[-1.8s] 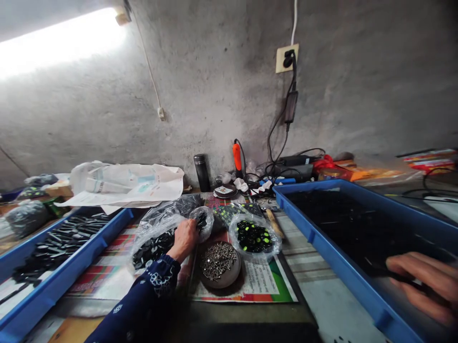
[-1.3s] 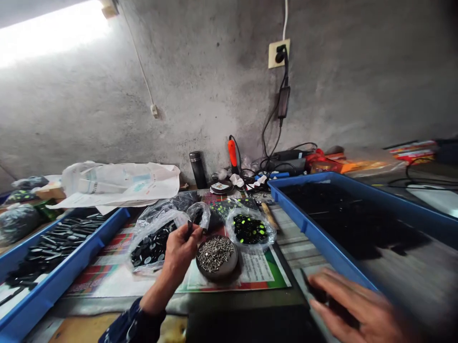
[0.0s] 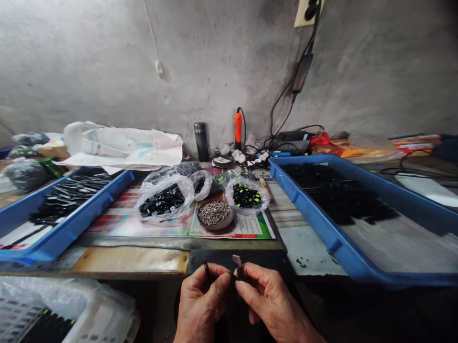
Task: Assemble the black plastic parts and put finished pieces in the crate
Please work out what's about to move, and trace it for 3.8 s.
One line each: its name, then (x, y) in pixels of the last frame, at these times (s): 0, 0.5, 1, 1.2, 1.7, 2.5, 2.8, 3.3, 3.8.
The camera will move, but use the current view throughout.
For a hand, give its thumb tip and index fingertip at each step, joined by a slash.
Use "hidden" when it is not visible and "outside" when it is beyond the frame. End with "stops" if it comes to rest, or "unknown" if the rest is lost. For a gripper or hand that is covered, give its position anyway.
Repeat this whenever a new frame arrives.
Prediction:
long black plastic handle: (235, 297) (230, 323) (230, 329) (231, 331) (235, 321) (233, 316) (233, 323) (235, 326) (235, 335)
small black plastic insert: (237, 261) (227, 290) (226, 295) (227, 296) (233, 283) hidden hidden hidden hidden
small black plastic insert: (207, 270) (207, 270) (205, 271) (205, 271) (212, 263) (229, 279) (231, 284) (232, 288) hidden
left hand: (231, 271)/(227, 280) (231, 273)/(227, 274) (225, 275)/(226, 272) (225, 274)/(226, 273) (216, 269)/(218, 278) (236, 289)/(238, 299) (236, 293)/(240, 305) (239, 298)/(243, 306) (238, 308)/(241, 321)
right hand: (234, 281)/(236, 294) (229, 305)/(238, 325) (223, 307)/(236, 324) (222, 306)/(236, 327) (228, 303)/(220, 293) (227, 299)/(220, 284) (228, 306)/(219, 293) (228, 310)/(220, 292) (231, 277)/(233, 298)

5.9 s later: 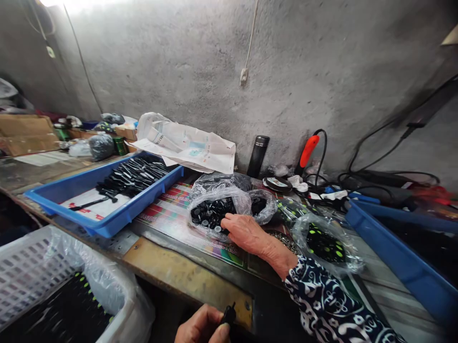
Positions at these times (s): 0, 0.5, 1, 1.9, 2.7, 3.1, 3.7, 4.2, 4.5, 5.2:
round black plastic part with stem: hidden (247, 221) outside outside outside outside outside (286, 342) outside outside
right hand: (234, 229)/(226, 233) (250, 232)/(243, 224) outside/(325, 335) outside outside outside (316, 297)/(305, 293) (293, 282)/(282, 274) (292, 279)/(288, 279) outside

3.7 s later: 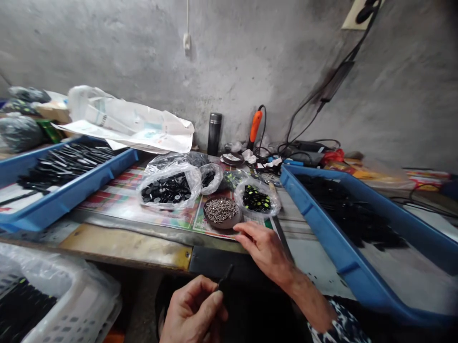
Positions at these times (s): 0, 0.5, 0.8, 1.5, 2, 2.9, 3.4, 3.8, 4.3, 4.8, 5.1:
long black plastic handle: (220, 293) (203, 276) (204, 281) (207, 303) (211, 307) (225, 285) (221, 283) (219, 282) (216, 280) (216, 287) (221, 292)
round black plastic part with stem: (224, 281) (206, 265) (206, 269) (211, 281) (215, 285) (229, 273) (226, 271) (224, 270) (222, 268) (224, 275) (225, 278)
left hand: (227, 289)/(220, 306) (208, 270)/(203, 286) (208, 275)/(203, 291) (213, 289)/(209, 301) (219, 297)/(216, 303) unknown
right hand: (238, 233)/(232, 233) (230, 230)/(222, 226) (229, 228)/(224, 228) (223, 284)/(223, 301) (224, 289)/(225, 305) (226, 279)/(228, 290) (270, 210)/(265, 213) (266, 210)/(259, 207) (266, 210)/(262, 210) (267, 224)/(262, 225) (264, 253)/(260, 251)

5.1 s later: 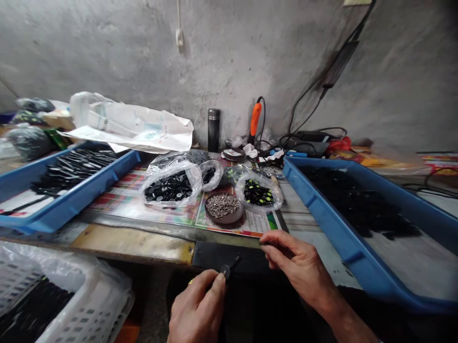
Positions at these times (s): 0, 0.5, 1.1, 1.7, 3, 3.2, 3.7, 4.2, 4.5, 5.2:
long black plastic handle: (222, 284) (227, 294) (234, 301) (233, 304) (234, 307) (237, 304) (235, 308) (233, 309) (234, 312) (229, 310)
round black plastic part with stem: (226, 271) (230, 278) (236, 283) (235, 286) (242, 295) (244, 292) (238, 293) (234, 293) (237, 297) (231, 294)
small black and neon green cap: (262, 245) (255, 276) (245, 290) (241, 291) (244, 302) (245, 300) (241, 299) (237, 299) (239, 303) (234, 301)
left hand: (217, 289)/(225, 275) (222, 293)/(230, 286) (240, 296)/(237, 283) (240, 300)/(236, 293) (243, 309)/(242, 309) (243, 309)/(242, 306) (239, 305)/(238, 302) (235, 304)/(235, 302) (239, 312)/(235, 309) (233, 305)/(228, 305)
right hand: (264, 245)/(260, 244) (252, 274)/(251, 272) (242, 293)/(242, 289) (239, 295)/(240, 294) (252, 296)/(255, 286) (256, 289)/(262, 299) (256, 302)/(244, 298) (248, 312)/(242, 296) (244, 306)/(246, 295) (245, 312)/(237, 300)

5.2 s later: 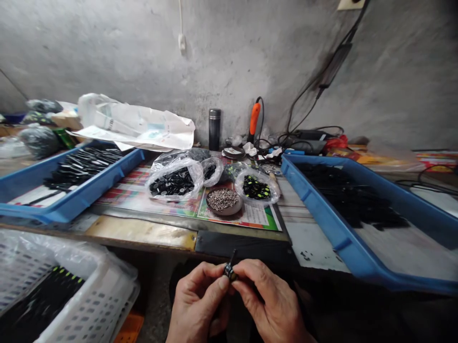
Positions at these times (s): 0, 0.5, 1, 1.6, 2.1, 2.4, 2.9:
right hand: (241, 281)/(234, 274) (240, 278)/(235, 266) (237, 277)/(235, 267) (234, 272)/(232, 272) (235, 273)/(231, 265) (230, 274)/(231, 266) (233, 278)/(228, 267)

